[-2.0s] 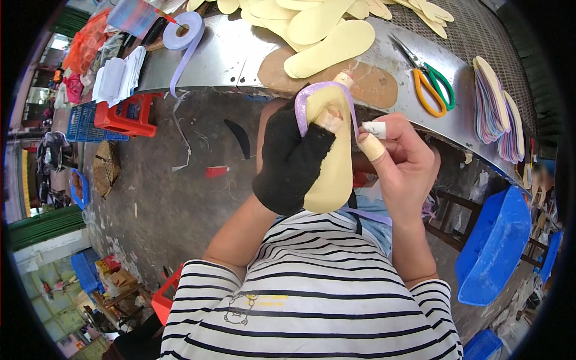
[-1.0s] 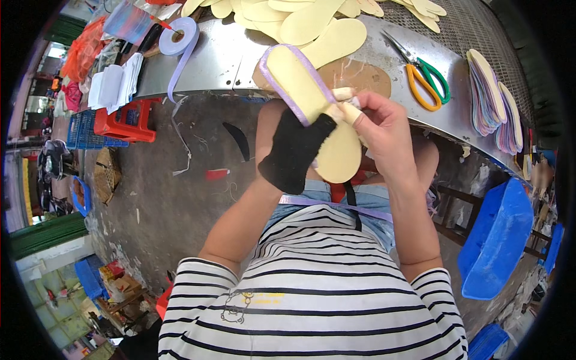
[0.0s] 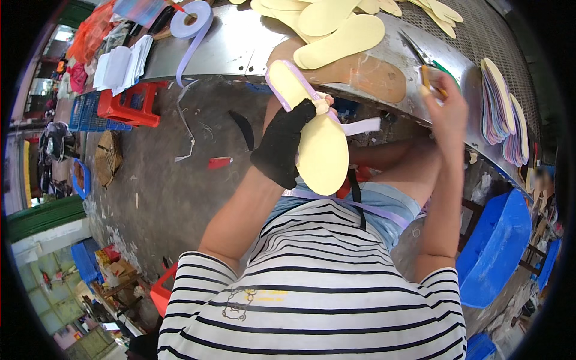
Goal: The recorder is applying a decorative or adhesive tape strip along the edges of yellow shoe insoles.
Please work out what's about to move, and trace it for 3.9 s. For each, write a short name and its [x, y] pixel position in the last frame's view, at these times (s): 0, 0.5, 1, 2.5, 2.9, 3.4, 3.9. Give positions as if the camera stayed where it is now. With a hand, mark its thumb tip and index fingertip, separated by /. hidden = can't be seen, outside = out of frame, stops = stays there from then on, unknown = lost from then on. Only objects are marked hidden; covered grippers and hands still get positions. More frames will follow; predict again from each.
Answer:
yellow insole with purple edging: [313, 128] [290, 126] [287, 130] [352, 136] [346, 139] [344, 145] [345, 129]
green and orange scissors: [430, 72] [398, 150] [351, 177] [424, 78] stops
purple tape strip: [360, 127] [326, 102] [324, 107] [350, 205] stops
left hand: [321, 105]/[324, 100] [285, 101]/[294, 98] [281, 105]/[289, 102] [361, 137]/[358, 127] [350, 76]/[353, 75] [361, 86]/[366, 84] [338, 62]/[347, 64]
right hand: [425, 91]/[429, 78] [392, 163]/[398, 144] [341, 195]/[353, 174] [381, 93]/[378, 89] [374, 85]/[380, 100] [364, 117]/[378, 121] [355, 131]/[365, 140]

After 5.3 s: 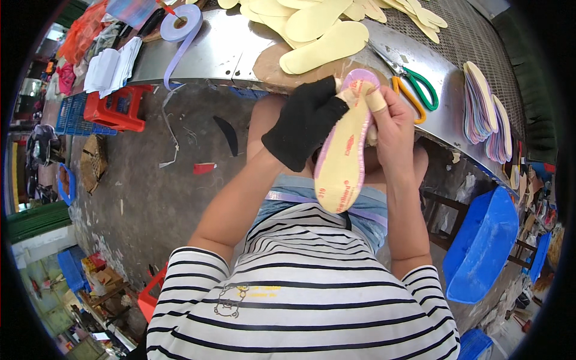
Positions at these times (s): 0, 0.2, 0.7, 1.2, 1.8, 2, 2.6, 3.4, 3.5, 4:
yellow insole with purple edging: [347, 142] [328, 115] [349, 72] [319, 76] [328, 76] [347, 86] [489, 78] [484, 90] stops
left hand: [343, 93]/[346, 96] [324, 75]/[330, 71] [334, 103]/[343, 117] [323, 95]/[328, 96] [341, 109]/[344, 112] [352, 120]/[353, 122] [372, 117]/[375, 111] [258, 123]/[263, 118] [239, 105]/[242, 100] [193, 58]/[185, 55]
right hand: [369, 93]/[362, 106] [341, 128]/[343, 140] [370, 104]/[368, 95] [364, 132]/[358, 131] [376, 139]/[370, 134] [386, 124]/[380, 120] [484, 105]/[500, 99] [410, 120]/[417, 110] [418, 118]/[423, 105] [377, 117]/[379, 107]

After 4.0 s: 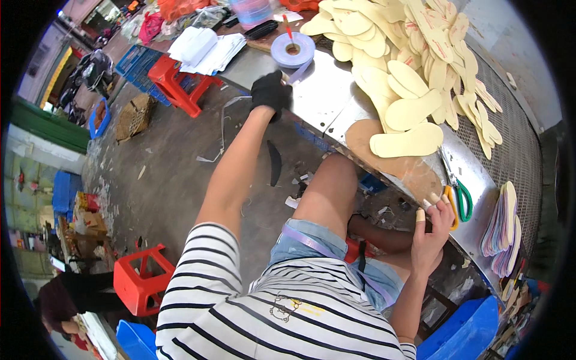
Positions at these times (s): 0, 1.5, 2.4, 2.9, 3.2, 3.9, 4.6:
purple tape strip: [324, 249] [338, 273] [407, 213] [410, 209] [390, 187] [416, 231] [396, 220]
left hand: [294, 90]/[287, 82] [211, 143]/[229, 138] [397, 219]/[401, 210] [401, 214]/[405, 206] [384, 169]/[388, 158] [211, 40]/[215, 30] [392, 222]/[395, 215]
right hand: [424, 216]/[429, 210] [422, 318]/[432, 312] [410, 217]/[412, 213] [405, 218]/[408, 210] [380, 240]/[380, 223] [449, 302]/[454, 281] [462, 214]/[470, 202]

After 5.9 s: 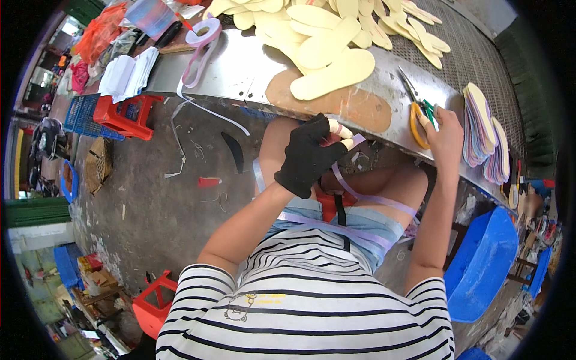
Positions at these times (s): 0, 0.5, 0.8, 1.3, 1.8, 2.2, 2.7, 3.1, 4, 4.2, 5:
purple tape strip: [344, 151] [368, 166] [363, 146] [361, 144] [404, 120] [382, 186] [391, 154] [388, 143] [374, 129] [375, 168] [351, 116]
yellow insole: [333, 74] [334, 74] [347, 75] [347, 71] [365, 115] [303, 105] [343, 117] [340, 118] [340, 119] [342, 120] [328, 109]
left hand: [349, 147]/[347, 138] [297, 89]/[287, 81] [318, 86]/[320, 85] [317, 83]/[320, 76] [305, 89]/[327, 117] [311, 102]/[307, 85] [349, 121]/[343, 100] [345, 123]/[340, 103] [351, 126]/[347, 103] [348, 124]/[344, 100] [341, 90]/[342, 73]
right hand: [424, 124]/[433, 112] [388, 131]/[384, 122] [354, 115]/[363, 97] [367, 86]/[366, 79] [399, 138]/[406, 126] [385, 135]/[378, 119] [391, 128]/[386, 120] [387, 117]/[381, 114] [378, 116]/[380, 112] [368, 121]/[372, 117] [354, 133]/[354, 133]

